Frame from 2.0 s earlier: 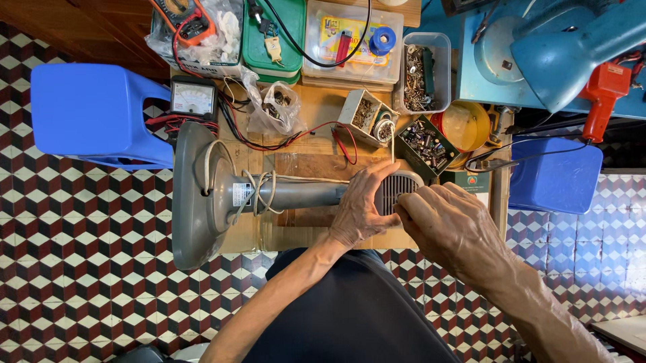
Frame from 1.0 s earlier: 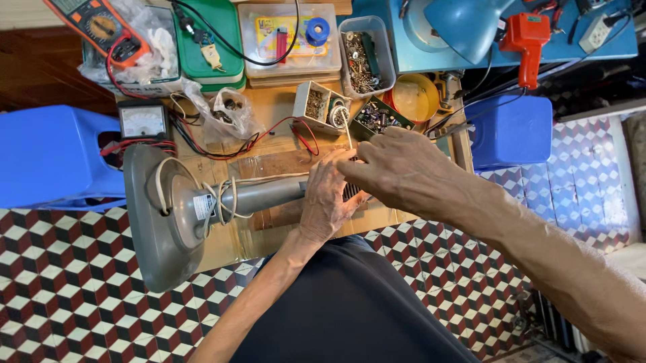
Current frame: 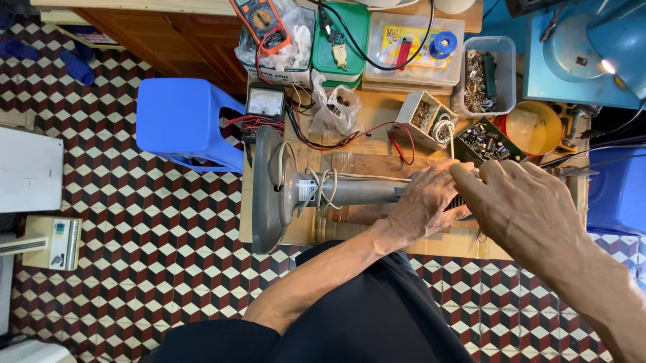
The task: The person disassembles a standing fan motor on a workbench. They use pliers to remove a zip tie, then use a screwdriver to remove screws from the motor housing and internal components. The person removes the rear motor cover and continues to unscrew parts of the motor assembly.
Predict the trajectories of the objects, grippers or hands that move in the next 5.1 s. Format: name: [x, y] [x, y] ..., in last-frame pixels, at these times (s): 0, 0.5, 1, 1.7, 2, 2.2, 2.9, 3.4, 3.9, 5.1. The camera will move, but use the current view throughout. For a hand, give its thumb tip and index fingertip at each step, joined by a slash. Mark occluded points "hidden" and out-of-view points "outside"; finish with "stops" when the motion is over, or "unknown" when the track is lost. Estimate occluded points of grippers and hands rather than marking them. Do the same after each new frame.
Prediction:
grey standing fan body with motor: [338, 190] [348, 202] [340, 186] [342, 196] [337, 192] [334, 196] [332, 196] [335, 191] [341, 199] [355, 201]
grey vented rear motor cover: [449, 197] [454, 202] [454, 198] [446, 200] [442, 205] [442, 205] [441, 210] [448, 193] [460, 196] [453, 199]
red-handled screwdriver: hidden hidden hidden hidden hidden [476, 183] hidden hidden [499, 202] hidden
left hand: [468, 211]/[472, 177] [341, 202]/[319, 177] [273, 215]/[263, 212] [432, 200]/[435, 178] [456, 192]/[460, 187] [460, 193]/[456, 183] [459, 200]/[461, 185] [441, 229]/[462, 157] [453, 230]/[471, 158] [395, 147]/[422, 161]
right hand: [473, 198]/[465, 171] [469, 189]/[473, 173] [477, 172]/[477, 156] [457, 188]/[453, 162] [458, 206]/[458, 172] [455, 187]/[486, 185] [461, 186]/[477, 181] [480, 198]/[482, 174] [513, 198]/[519, 178] [492, 226]/[496, 209]

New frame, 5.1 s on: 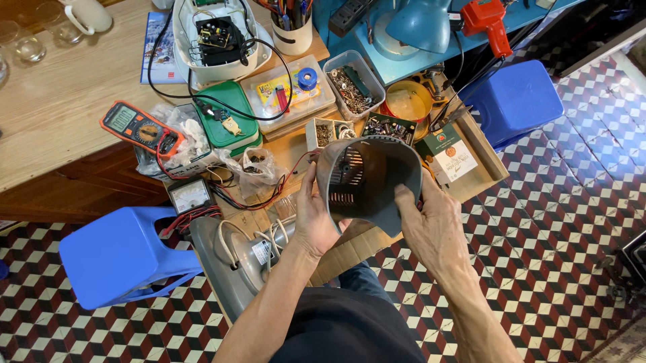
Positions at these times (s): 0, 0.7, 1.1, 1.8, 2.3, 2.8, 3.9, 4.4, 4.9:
grey vented rear motor cover: [367, 184] [466, 210] [383, 176] [315, 166] [260, 79] [257, 87] [273, 114] stops
red-handled screwdriver: hidden hidden [431, 194] [430, 177] [430, 166] [446, 172] [464, 234] [457, 205] [443, 173]
left hand: [311, 169]/[336, 168] [331, 184]/[339, 184] [300, 193]/[293, 182] [292, 187]/[280, 162] [246, 94]/[253, 95] [243, 99]/[243, 102] [374, 210]/[369, 221] unknown
right hand: [401, 187]/[400, 173] [499, 225]/[487, 234] [417, 176]/[419, 151] [340, 166]/[341, 139] [420, 164]/[421, 127] [454, 147]/[463, 129] [459, 228]/[463, 218] [454, 202]/[453, 195] [441, 177]/[436, 165]

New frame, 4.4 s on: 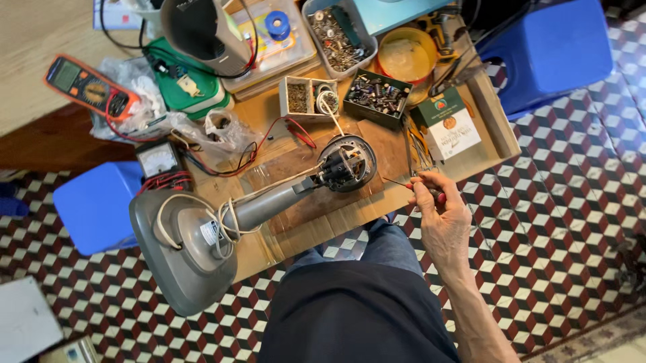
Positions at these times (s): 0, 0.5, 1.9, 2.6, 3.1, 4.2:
grey standing fan body with motor: [248, 214] [248, 214] [248, 214] [248, 214] [248, 214] [272, 233]
red-handled screwdriver: [422, 190] [427, 142] hidden hidden hidden hidden
purple-handled screwdriver: hidden hidden [426, 124] [426, 124] [416, 122] [331, 190]
green and white carton: [447, 124] [447, 124] [469, 125] [466, 118] stops
right hand: [417, 187]/[420, 177] [424, 147]/[421, 132] [462, 152]/[491, 116] [430, 150]/[439, 127] [402, 137]/[418, 133] [344, 197]/[353, 188]

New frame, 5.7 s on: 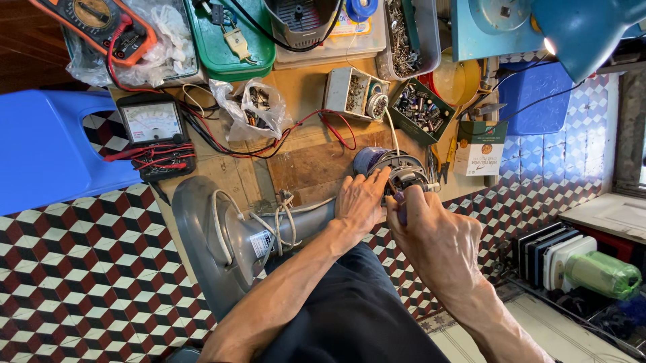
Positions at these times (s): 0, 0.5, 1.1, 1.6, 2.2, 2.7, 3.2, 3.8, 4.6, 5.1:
grey standing fan body with motor: [293, 229] [290, 224] [295, 219] [306, 216] [298, 205] [305, 205] [305, 202] [301, 204] [302, 204] [314, 213]
purple-handled screwdriver: [400, 207] [396, 207] [407, 190] [415, 195] [433, 155] [435, 139] [433, 128] [443, 138] [412, 161] hidden
left hand: [374, 200]/[386, 169] [385, 198]/[386, 169] [387, 204]/[385, 169] [399, 195]/[391, 167] [419, 201]/[400, 147] [445, 170]/[394, 144] [441, 165]/[390, 138] [436, 166]/[393, 140] [435, 177]/[385, 157] [419, 183]/[400, 162]
right hand: [386, 205]/[412, 207] [388, 210]/[411, 213] [403, 194]/[415, 184] [414, 195]/[427, 185] [395, 162]/[409, 157] [397, 133]/[416, 146] [397, 117]/[412, 133] [402, 132]/[421, 147] [402, 181]/[407, 153] [417, 198]/[405, 182]

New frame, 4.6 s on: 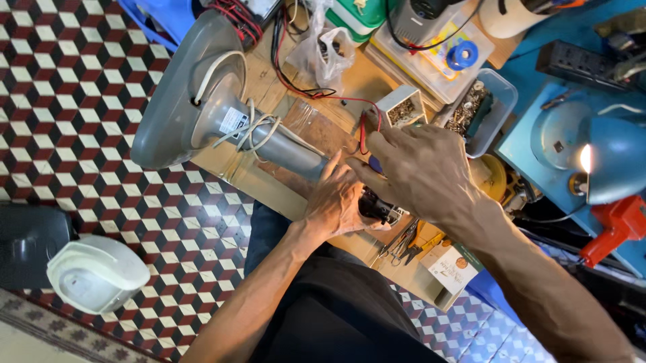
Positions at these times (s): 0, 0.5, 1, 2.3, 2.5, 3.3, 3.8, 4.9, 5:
grey standing fan body with motor: [270, 144] [269, 144] [266, 139] [268, 119] [262, 118] [259, 111] [259, 107] stops
purple-handled screwdriver: [374, 164] hidden hidden hidden hidden hidden hidden [384, 291] [383, 290]
left hand: [383, 231]/[362, 184] [366, 203]/[367, 176] [353, 179]/[351, 173] [359, 159]/[360, 154] [358, 164]/[359, 160] [350, 151]/[357, 141] [340, 167]/[347, 157] [356, 163]/[364, 161] [356, 163]/[367, 161]
right hand: [354, 173]/[377, 165] [352, 199]/[355, 179] [347, 175]/[363, 171] [351, 176]/[370, 147] [344, 167]/[355, 148] [350, 160]/[371, 133] [347, 162]/[369, 135] [380, 287]/[402, 304] [380, 284]/[402, 302]

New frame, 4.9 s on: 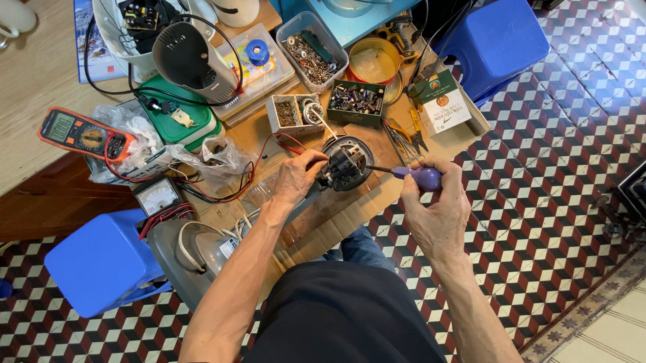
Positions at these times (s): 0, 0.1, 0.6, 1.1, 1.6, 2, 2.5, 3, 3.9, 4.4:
grey standing fan body with motor: [252, 227] [252, 226] [254, 227] [256, 222] [271, 212] [277, 210] stops
purple-handled screwdriver: [412, 175] [410, 176] [406, 173] [382, 178] [360, 177] [368, 183] [366, 169] [367, 171] [369, 174] [367, 177]
left hand: [324, 164]/[324, 158] [323, 164]/[325, 155] [321, 168]/[322, 158] [338, 179]/[340, 154] [376, 191]/[363, 164] [373, 192]/[367, 171] [362, 183]/[360, 177] [363, 187]/[365, 178] [373, 181]/[361, 186] [376, 178]/[347, 174]
right hand: [407, 178]/[426, 164] [405, 177]/[423, 164] [401, 175]/[417, 161] [380, 186]/[390, 165] [388, 187]/[385, 157] [375, 144]/[364, 153] [357, 144]/[352, 160] [364, 162]/[347, 157] stops

